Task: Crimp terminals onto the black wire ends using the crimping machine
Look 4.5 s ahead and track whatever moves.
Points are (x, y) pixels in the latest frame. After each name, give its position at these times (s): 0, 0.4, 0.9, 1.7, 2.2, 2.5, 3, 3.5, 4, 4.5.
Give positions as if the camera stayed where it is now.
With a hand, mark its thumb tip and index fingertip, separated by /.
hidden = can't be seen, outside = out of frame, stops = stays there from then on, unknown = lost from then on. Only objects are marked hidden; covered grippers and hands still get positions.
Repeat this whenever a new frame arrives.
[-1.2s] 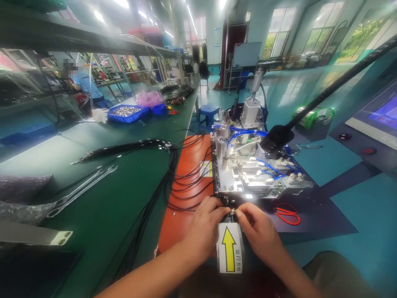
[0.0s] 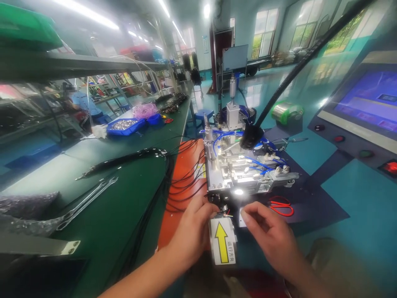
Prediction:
left hand: (215, 214)/(223, 216) (216, 222)/(223, 221) (214, 226)/(222, 227) (213, 225)/(223, 225) (217, 225)/(225, 224) (216, 224)/(225, 220) (217, 225)/(223, 220) (217, 226)/(222, 223) (215, 227)/(219, 231) (217, 228)/(224, 224)
right hand: (245, 214)/(243, 220) (239, 221)/(238, 223) (228, 226)/(224, 214) (224, 213)/(228, 228) (224, 214)/(227, 229) (234, 214)/(230, 222) (226, 220)/(223, 223) (228, 221)/(227, 227) (229, 226)/(227, 230) (227, 223)/(226, 226)

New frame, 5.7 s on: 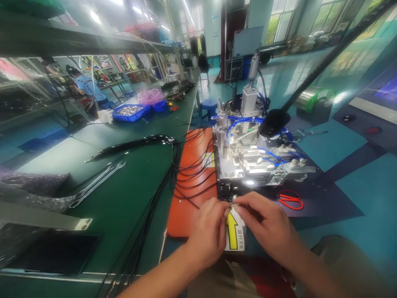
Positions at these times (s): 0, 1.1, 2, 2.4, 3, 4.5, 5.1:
left hand: (226, 215)/(233, 213) (226, 213)/(232, 214) (227, 218)/(235, 222) (226, 219)/(234, 224) (228, 217)/(237, 223) (230, 216)/(236, 219) (230, 216)/(237, 215)
right hand: (238, 207)/(233, 206) (237, 219)/(229, 210) (244, 218)/(246, 229) (245, 220)/(250, 233) (244, 218)/(248, 230) (242, 213)/(240, 222) (241, 210)/(239, 215)

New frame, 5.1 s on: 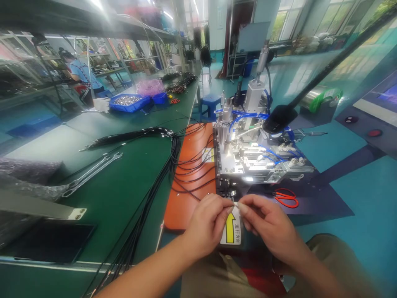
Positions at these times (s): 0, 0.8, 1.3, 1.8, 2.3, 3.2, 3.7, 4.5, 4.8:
red-handled snips: (283, 197) (283, 197) (283, 197) (283, 197) (283, 197) (280, 198) (294, 206) (241, 221) (241, 221)
left hand: (229, 210)/(235, 210) (228, 211)/(232, 215) (225, 210)/(230, 218) (225, 206)/(228, 217) (225, 208)/(229, 216) (229, 209)/(232, 209) (228, 208)/(235, 211) (224, 206)/(230, 203) (225, 206)/(231, 204)
right hand: (240, 205)/(237, 210) (242, 207)/(239, 215) (237, 206)/(238, 218) (236, 203)/(235, 215) (237, 203)/(234, 210) (287, 199)/(278, 194) (296, 212)/(292, 210) (232, 216)/(244, 223) (233, 214)/(243, 223)

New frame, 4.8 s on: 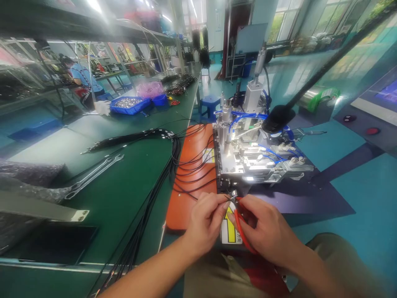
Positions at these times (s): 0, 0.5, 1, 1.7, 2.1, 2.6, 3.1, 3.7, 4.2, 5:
red-handled snips: (242, 220) (241, 220) (241, 219) (241, 216) (252, 213) (246, 201) (252, 211) (245, 219) (256, 225) (245, 210)
left hand: (226, 205)/(232, 204) (226, 205)/(227, 206) (223, 204)/(226, 209) (221, 203)/(225, 212) (221, 201)/(226, 203) (222, 204)/(227, 211) (223, 203)/(227, 203) (225, 205)/(230, 204) stops
right hand: (234, 213)/(244, 222) (235, 214)/(244, 222) (236, 214)/(244, 221) (237, 213)/(244, 218) (242, 208)/(243, 212) (229, 195)/(234, 203) (237, 206)/(249, 212) (240, 211)/(248, 220) (233, 224)/(244, 240) (247, 208)/(237, 211)

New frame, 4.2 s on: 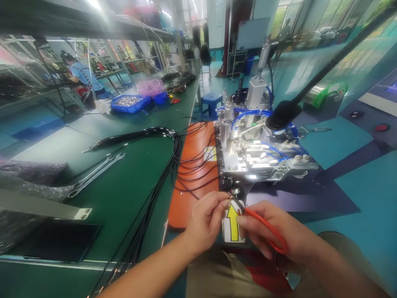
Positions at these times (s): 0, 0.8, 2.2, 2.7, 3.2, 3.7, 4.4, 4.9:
red-handled snips: (261, 223) (249, 208) (252, 209) (254, 208) (253, 209) (255, 209) (256, 203) (253, 205)
left hand: (227, 204)/(232, 203) (228, 205)/(233, 203) (232, 208)/(238, 211) (232, 207)/(237, 209) (233, 209)/(238, 211) (233, 209)/(237, 211) (232, 206)/(236, 211) (229, 205)/(233, 212)
right hand: (237, 223)/(248, 239) (250, 206)/(240, 210) (247, 207)/(256, 215) (246, 206)/(250, 215) (246, 208)/(256, 216) (243, 206)/(247, 212) (240, 200)/(239, 201) (234, 195)/(239, 206)

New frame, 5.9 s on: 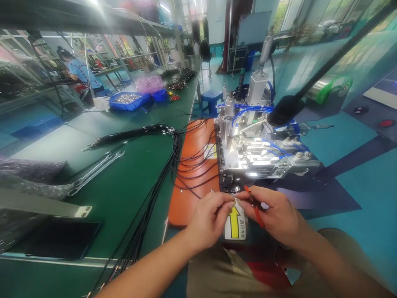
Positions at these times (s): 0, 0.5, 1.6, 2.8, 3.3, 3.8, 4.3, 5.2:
red-handled snips: (256, 207) (256, 206) (255, 207) (265, 202) (255, 210) (255, 213) (265, 208) (261, 213)
left hand: (232, 204)/(237, 207) (233, 206)/(238, 208) (235, 210)/(241, 209) (236, 210)/(241, 210) (237, 210)/(243, 209) (236, 209)/(242, 213) (237, 209)/(242, 212) (232, 206)/(238, 209)
right hand: (241, 202)/(242, 209) (244, 202)/(243, 207) (252, 206)/(256, 214) (254, 207)/(253, 204) (261, 212)/(257, 219) (256, 215)/(262, 220) (246, 207)/(256, 217) (241, 218)/(244, 220)

